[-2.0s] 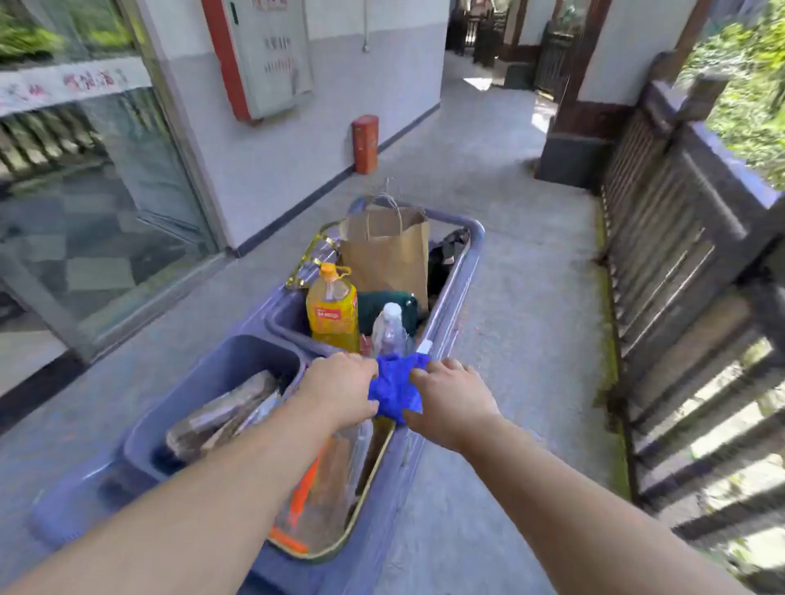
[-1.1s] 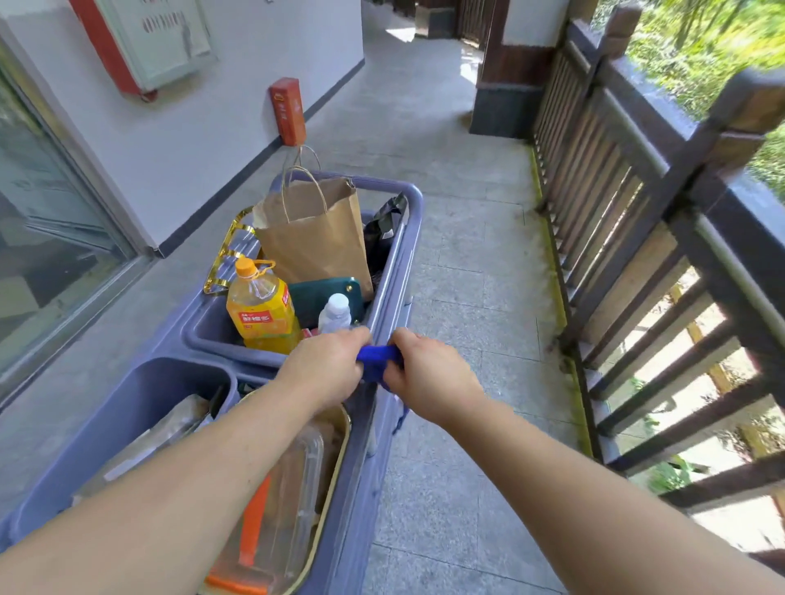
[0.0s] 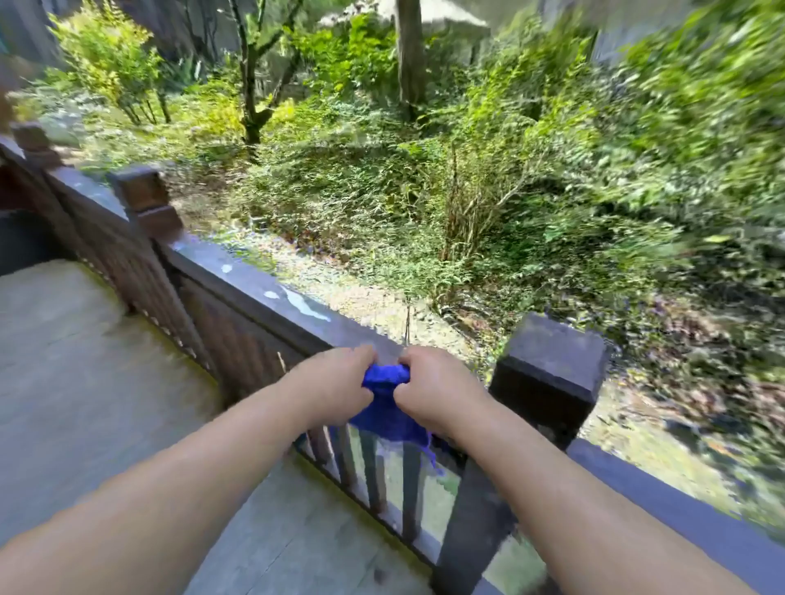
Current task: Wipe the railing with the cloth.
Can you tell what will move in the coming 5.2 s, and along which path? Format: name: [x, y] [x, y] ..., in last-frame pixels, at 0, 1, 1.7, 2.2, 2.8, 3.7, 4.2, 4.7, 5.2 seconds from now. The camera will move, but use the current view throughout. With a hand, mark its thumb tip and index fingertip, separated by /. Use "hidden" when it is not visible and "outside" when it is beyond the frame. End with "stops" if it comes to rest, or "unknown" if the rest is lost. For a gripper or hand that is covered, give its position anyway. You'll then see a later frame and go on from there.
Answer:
blue cloth: [386, 399] hidden [482, 382] [414, 363] [387, 346] [331, 315] [297, 296] [269, 273] [283, 285]
left hand: [360, 387]/[367, 373] [429, 380]/[445, 369] [458, 407]/[481, 387] [407, 383]/[421, 352] [378, 362]/[394, 339] [324, 328]/[336, 309] [294, 307]/[299, 297] [257, 271]/[263, 271] [279, 293]/[288, 286]
right hand: [412, 386]/[409, 386] [453, 357]/[451, 356] [433, 411]/[467, 371] [419, 387]/[456, 372] [415, 369]/[434, 364] [346, 330]/[370, 329] stops

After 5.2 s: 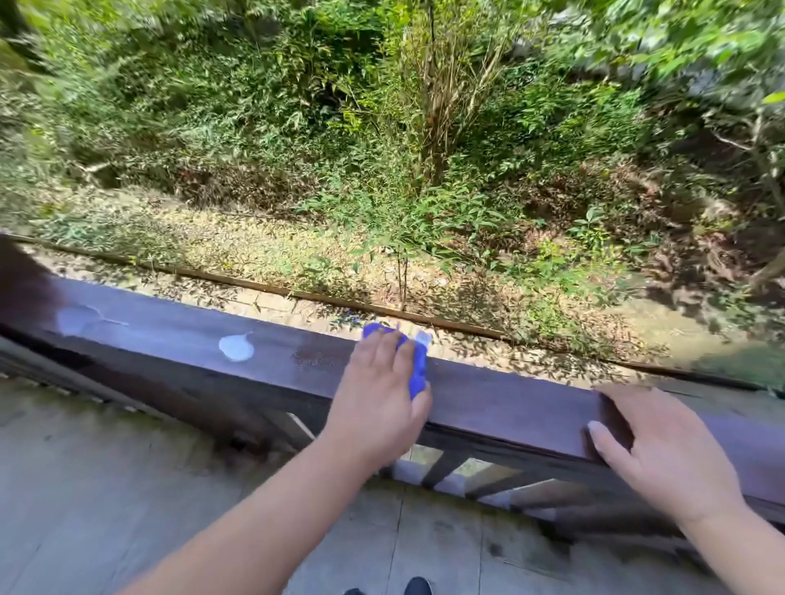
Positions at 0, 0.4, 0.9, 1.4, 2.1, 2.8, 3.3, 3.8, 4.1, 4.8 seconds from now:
blue cloth: [408, 356] [461, 375] [341, 346] [445, 378] [388, 359] [163, 307] [300, 344] [202, 319] [90, 294] [70, 288]
left hand: [424, 382]/[407, 349] [466, 393]/[458, 358] [332, 371]/[338, 335] [449, 394]/[435, 364] [385, 384]/[380, 347] [150, 319]/[160, 304] [295, 356]/[286, 338] [190, 336]/[204, 306] [73, 306]/[99, 282] [60, 298]/[69, 287]
right hand: [596, 421]/[607, 398] [599, 419]/[608, 397] [593, 420]/[604, 397] [593, 424]/[610, 411] [593, 419]/[603, 393] [347, 354]/[365, 323] [347, 357]/[369, 347] [344, 354]/[368, 346] [221, 336]/[254, 319] [195, 336]/[242, 318]

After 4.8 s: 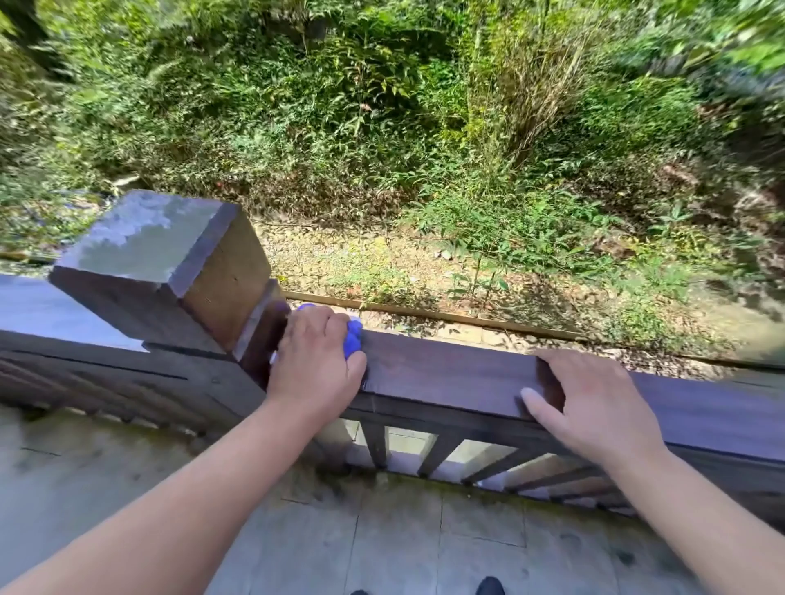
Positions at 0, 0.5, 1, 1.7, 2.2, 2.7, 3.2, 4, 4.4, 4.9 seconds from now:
blue cloth: [350, 337] [412, 344] [380, 357] [304, 341] [364, 370] [348, 359] [389, 363] [381, 376] [389, 390] [155, 402]
left hand: [351, 351]/[340, 335] [438, 378]/[416, 349] [407, 413]/[398, 368] [352, 378]/[323, 341] [469, 408]/[453, 354] [313, 379]/[307, 369] [393, 428]/[404, 369] [364, 434]/[383, 371] [372, 427]/[398, 406] [101, 412]/[129, 369]
right hand: [527, 387]/[542, 360] [527, 387]/[542, 364] [530, 387]/[545, 363] [530, 387]/[543, 364] [529, 388]/[544, 363] [533, 390]/[548, 376] [530, 389]/[546, 363] [527, 388]/[543, 360] [530, 386]/[540, 357] [390, 372]/[409, 342]

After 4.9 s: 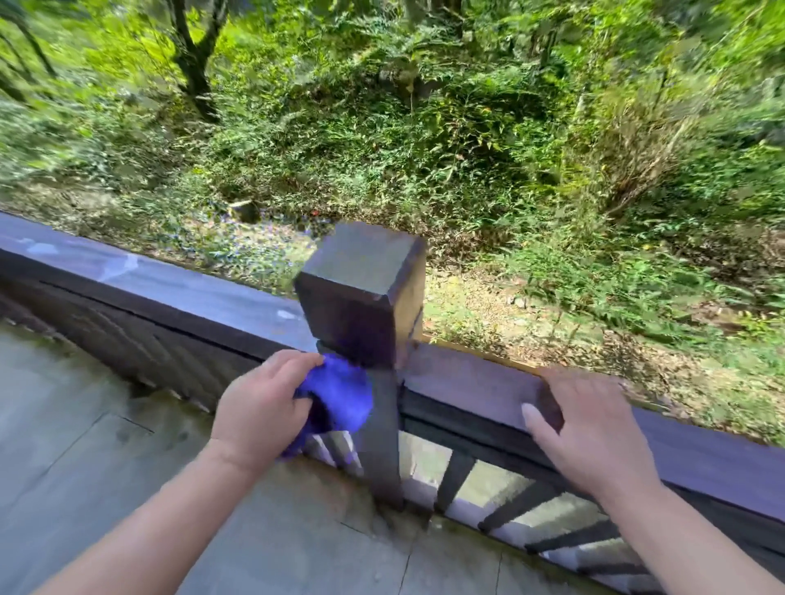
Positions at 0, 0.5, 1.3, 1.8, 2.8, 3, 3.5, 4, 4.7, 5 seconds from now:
blue cloth: [331, 395] [284, 332] [237, 304] [236, 309] [107, 267] [132, 273] [181, 289] [123, 272] [44, 245] [10, 236]
left hand: [297, 395]/[312, 363] [323, 339]/[340, 306] [238, 303]/[265, 284] [261, 318]/[283, 295] [117, 266]/[146, 250] [148, 272]/[175, 258] [196, 293]/[225, 273] [133, 273]/[162, 256] [40, 240]/[76, 231] [7, 235]/[46, 225]
right hand: [531, 407]/[543, 382] [376, 420]/[393, 412] [238, 340]/[287, 286] [234, 335]/[299, 296] [247, 347]/[298, 308] [242, 343]/[302, 303] [244, 344]/[303, 311] [242, 346]/[303, 312] [117, 285]/[172, 257] [121, 290]/[177, 263]

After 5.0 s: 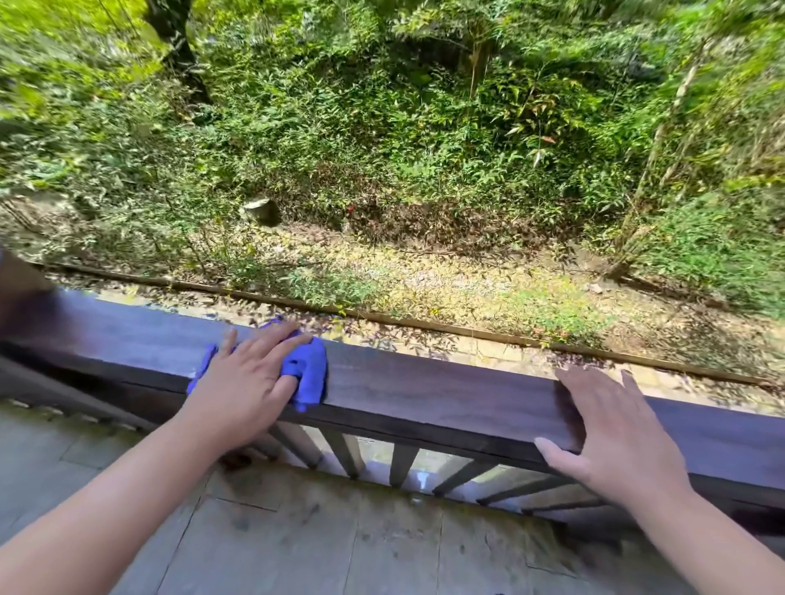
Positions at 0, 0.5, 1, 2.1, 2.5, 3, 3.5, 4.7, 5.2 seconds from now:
blue cloth: [276, 368] [366, 376] [424, 388] [126, 329] [166, 341] [257, 366] [149, 348] [82, 322] [87, 323]
left hand: [286, 371]/[305, 334] [405, 376]/[414, 340] [462, 391]/[471, 355] [125, 327]/[159, 297] [191, 341]/[222, 311] [280, 395]/[313, 354] [151, 396]/[180, 333] [97, 332]/[124, 295] [114, 325]/[142, 296]
right hand: [539, 441]/[559, 374] [538, 440]/[557, 373] [540, 439]/[558, 380] [316, 402]/[360, 339] [322, 405]/[369, 348] [328, 408]/[371, 352] [324, 403]/[366, 345] [323, 403]/[364, 351] [333, 410]/[364, 350]

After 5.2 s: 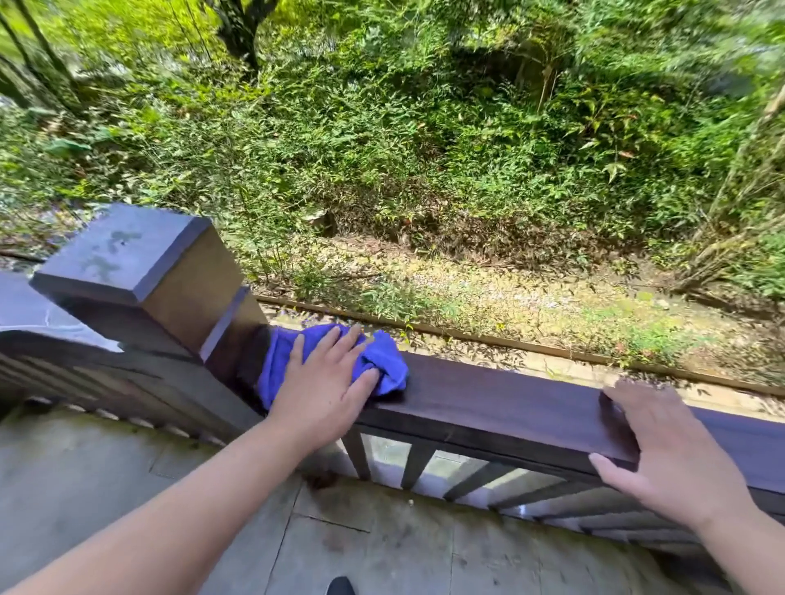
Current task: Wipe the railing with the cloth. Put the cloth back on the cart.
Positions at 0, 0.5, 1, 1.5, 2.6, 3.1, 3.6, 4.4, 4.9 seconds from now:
blue cloth: [334, 363] [512, 407] [384, 395] [384, 391] [758, 453] outside outside hidden hidden
left hand: [372, 368]/[369, 334] [578, 434]/[559, 388] [394, 424]/[414, 388] [412, 419]/[421, 384] outside [764, 426]/[774, 420] outside unknown
right hand: [594, 460]/[610, 395] [598, 460]/[610, 397] [594, 458]/[609, 393] [594, 457]/[609, 388] outside outside outside unknown

